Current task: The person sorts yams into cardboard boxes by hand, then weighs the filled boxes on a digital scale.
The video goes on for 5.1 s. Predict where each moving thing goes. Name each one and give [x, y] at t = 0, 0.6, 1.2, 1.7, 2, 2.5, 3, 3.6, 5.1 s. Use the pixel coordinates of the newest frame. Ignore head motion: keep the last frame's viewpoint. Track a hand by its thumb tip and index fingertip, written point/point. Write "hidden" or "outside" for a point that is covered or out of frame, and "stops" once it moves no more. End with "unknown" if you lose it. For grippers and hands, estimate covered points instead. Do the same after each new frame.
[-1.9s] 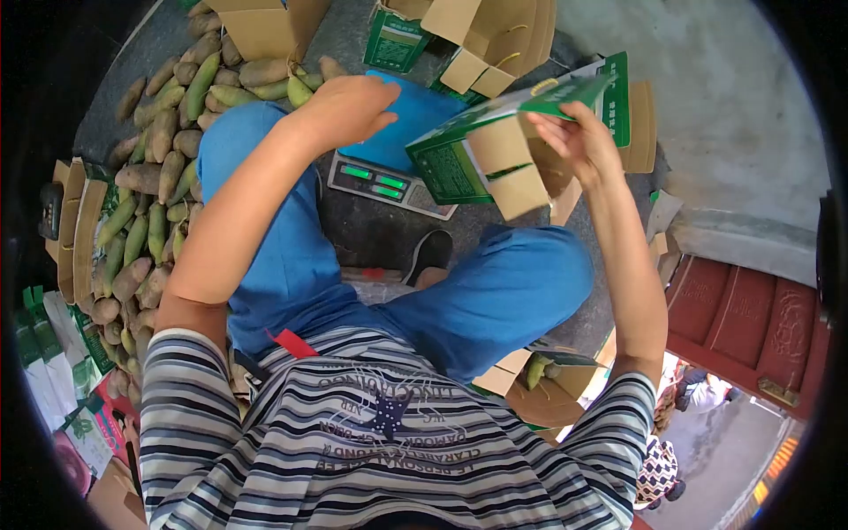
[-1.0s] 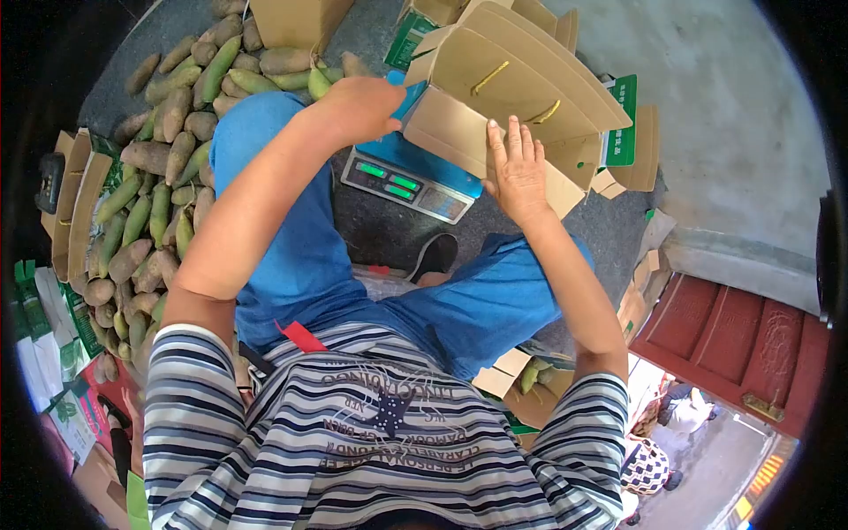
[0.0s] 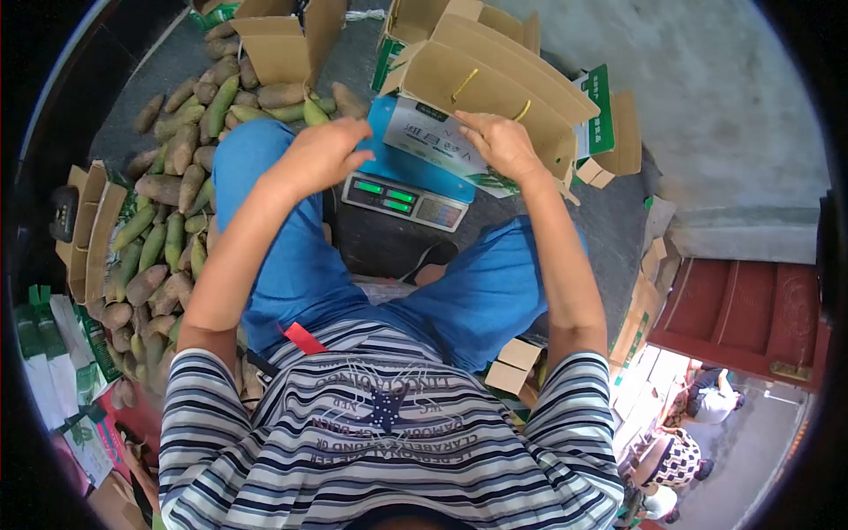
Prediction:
green and white cardboard box with yellow handles: [488, 117] [456, 112] [430, 106] [441, 102] [452, 105] [467, 114] [464, 106] [455, 101] [428, 102]
long brown yam: hidden [175, 293] [184, 290] [177, 286] [184, 282] [327, 33] [351, 73] [365, 99] hidden
left hand: [367, 155]/[365, 137] [219, 190]/[219, 185] [197, 311]/[183, 307] [198, 286]/[179, 285] [202, 275]/[181, 278] [321, 35]/[286, 3] [437, 106]/[439, 78] [423, 113]/[423, 106] [252, 300]/[256, 314]
right hand: [464, 133]/[461, 117] [448, 133]/[445, 122] [437, 156]/[428, 121] [441, 159]/[434, 119] [440, 168]/[435, 124] [437, 168]/[438, 126] [438, 170]/[433, 127] [432, 169]/[429, 128] [424, 167]/[423, 125]

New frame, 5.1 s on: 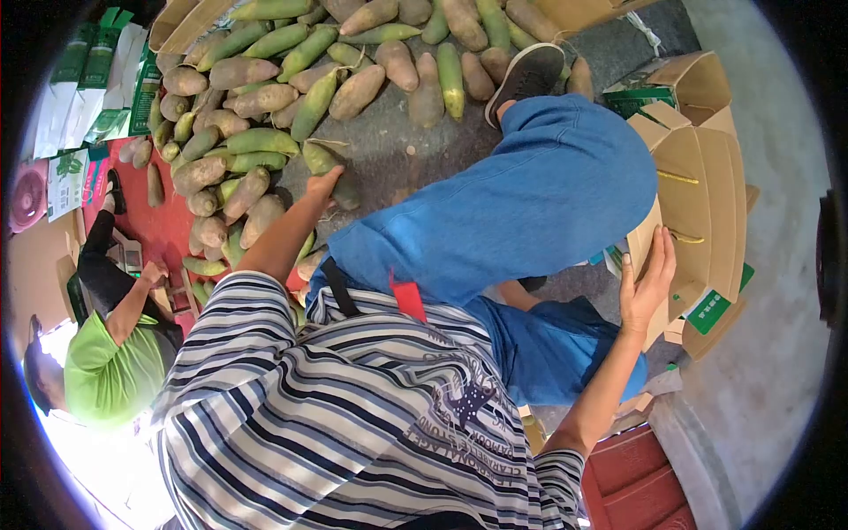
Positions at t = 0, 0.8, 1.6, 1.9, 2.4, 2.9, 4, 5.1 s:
green and white cardboard box with yellow handles: [682, 219] [693, 245] [699, 239] [692, 203] [680, 225] [682, 219] [684, 221] hidden
large green yam: [329, 172] [800, 194] [666, 246] hidden hidden hidden hidden hidden
stubby brown yam: [246, 193] [246, 193] [246, 193] [246, 193] [246, 193] [252, 183] [399, 101] [399, 101]
oval brown yam: [262, 220] [262, 220] [262, 220] [262, 220] [262, 220] [262, 220] [281, 199] [368, 123]
thick brown yam: [285, 239] [285, 239] [285, 239] [285, 239] [285, 239] [285, 239] [285, 239] [312, 176]
left hand: [343, 168]/[333, 181] [743, 222]/[787, 137] [670, 229]/[674, 223] [708, 317]/[717, 308] [304, 175]/[302, 152] [264, 196]/[251, 169] [283, 216]/[279, 178] [322, 192]/[305, 167]
right hand: [628, 254]/[661, 226] [625, 257]/[664, 230] [626, 267]/[654, 242] [625, 263]/[649, 244] [625, 258]/[658, 232] stops

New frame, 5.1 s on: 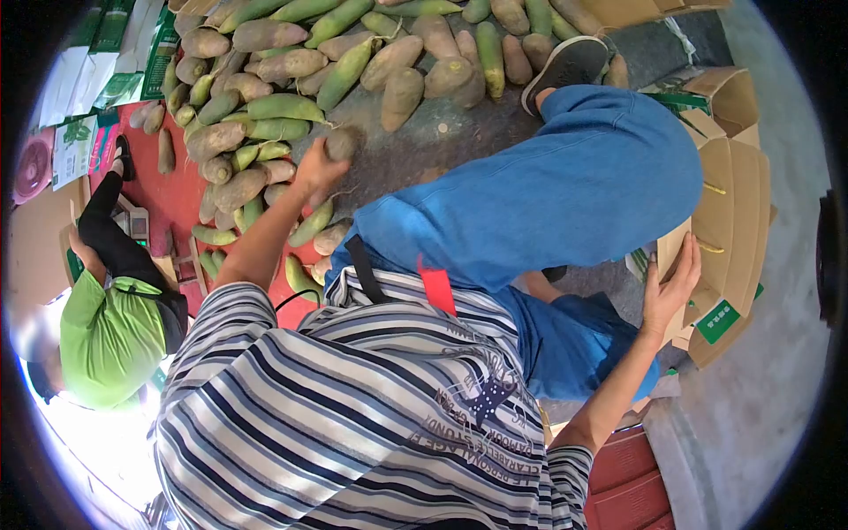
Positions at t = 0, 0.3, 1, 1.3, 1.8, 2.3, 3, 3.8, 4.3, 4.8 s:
green and white cardboard box with yellow handles: hidden hidden [715, 230] [714, 228] [715, 227] [716, 228] [713, 226] [712, 232] [717, 213] [715, 215]
thick brown yam: [339, 146] [365, 67] [366, 78] stops
slender green yam: [311, 223] [311, 223] [343, 139] [360, 104] [331, 128] stops
small brown yam: [331, 237] [331, 237] [331, 237] [331, 237] [335, 228] [386, 138] [417, 136] stops
brown yam: [321, 270] [321, 270] [321, 270] [321, 270] [321, 270] [321, 270] [375, 244] [753, 102] [712, 220] hidden
left hand: [346, 164]/[329, 137] [363, 106]/[339, 87] [350, 147]/[338, 133] [367, 90]/[336, 79] [347, 239]/[343, 221] [392, 145]/[377, 126] [365, 241]/[350, 227] [715, 62]/outside [722, 272]/[741, 242] [745, 281]/[751, 256]

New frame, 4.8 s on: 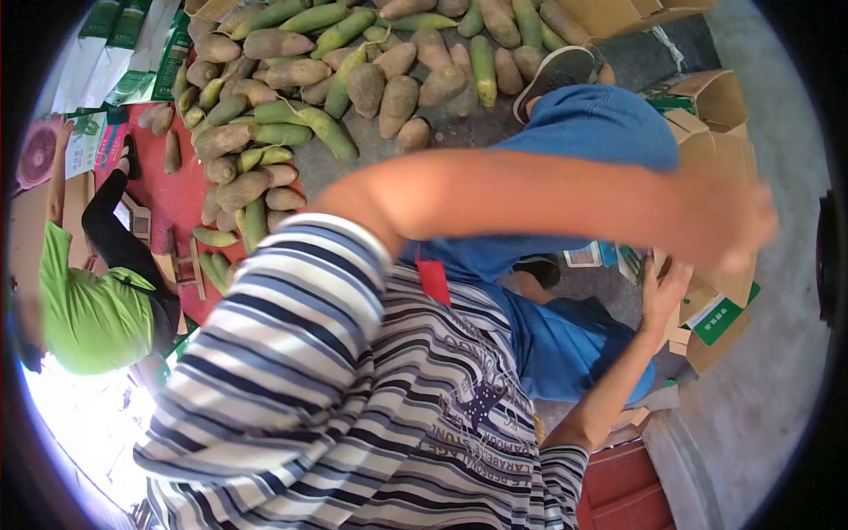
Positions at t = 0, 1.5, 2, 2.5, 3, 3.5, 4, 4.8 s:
green and white cardboard box with yellow handles: [702, 205] [696, 222] [704, 246] [698, 229] [697, 220] [702, 223] [699, 245] [698, 236]
thick brown yam: [366, 89] [366, 89] [366, 89] [366, 89] [368, 93] [373, 92] [615, 14] [675, 224]
plump brown yam: [242, 189] [348, 131] [786, 200] [680, 202] hidden hidden hidden hidden
left hand: [733, 252]/[737, 228] [359, 150]/[337, 146] [766, 235]/[780, 157] [517, 25]/[504, 0] [377, 96]/[361, 65] [382, 108]/[363, 78] [687, 88]/[670, 10] [440, 90]/[438, 51]

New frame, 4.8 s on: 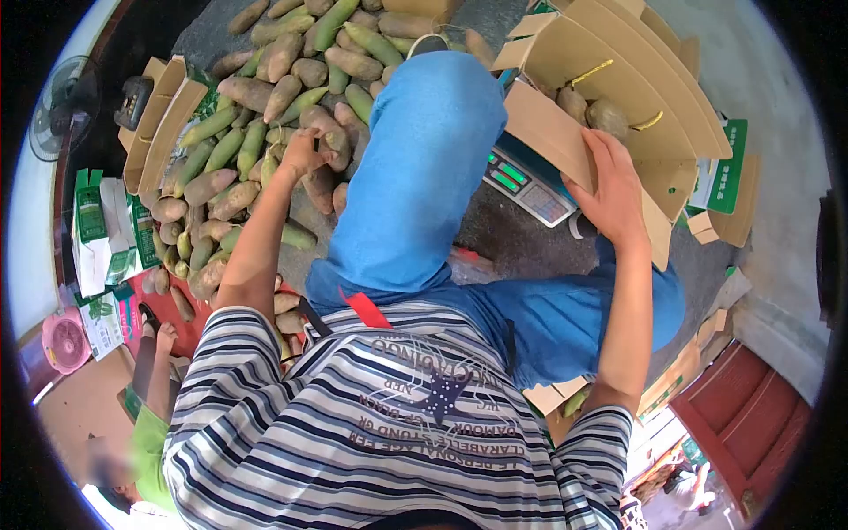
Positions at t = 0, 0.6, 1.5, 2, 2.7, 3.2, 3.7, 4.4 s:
green and white cardboard box with yellow handles: [607, 117] [623, 135] [626, 139] [621, 133] [611, 108] [607, 120] [620, 140] [641, 147]
stubby brown yam: [333, 146] [311, 137] [582, 78] [582, 78] hidden hidden hidden hidden
pinkish brown yam: hidden hidden hidden hidden [295, 153] [298, 151] [283, 158] [668, 161]
left hand: [334, 154]/[316, 124] [331, 143]/[311, 129] [489, 32]/[479, 12] [355, 132]/[358, 115] [315, 181]/[296, 162] [320, 181]/[299, 162] [314, 161]/[293, 140] [676, 148]/[676, 102]
right hand: [573, 178]/[590, 130] [572, 183]/[594, 133] [576, 179]/[598, 132] [586, 157]/[602, 127] [595, 106]/[605, 100] [598, 203]/[629, 156] [627, 208]/[633, 171] [630, 206]/[632, 179]

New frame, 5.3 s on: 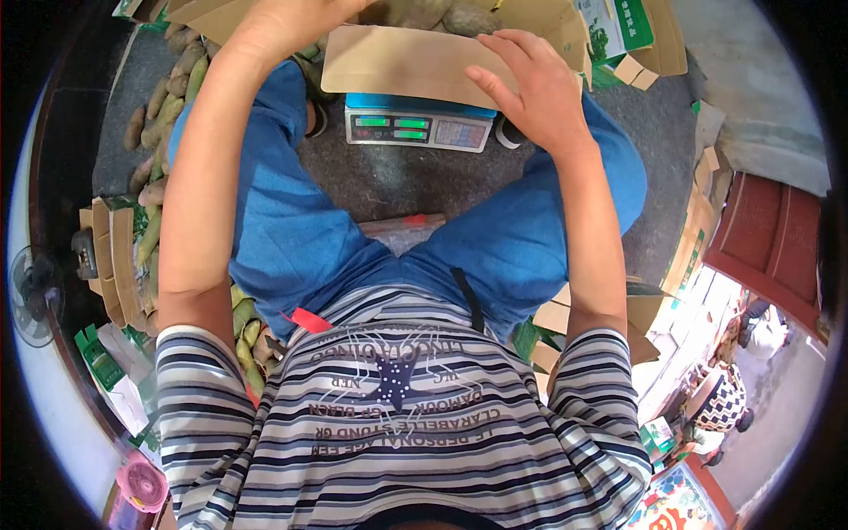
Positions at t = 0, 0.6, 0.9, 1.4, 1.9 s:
green and white cardboard box with yellow handles: [450, 37] [456, 36] [458, 36] [464, 33] [489, 24]
left hand: outside [418, 55]/[411, 14] [421, 104]/[457, 55] [422, 75]/[460, 35] [427, 6]/outside
right hand: [476, 70]/[487, 37] [491, 59]/[496, 47] [493, 57]/[498, 48] [501, 45]/[508, 39] [492, 46]/[494, 50]

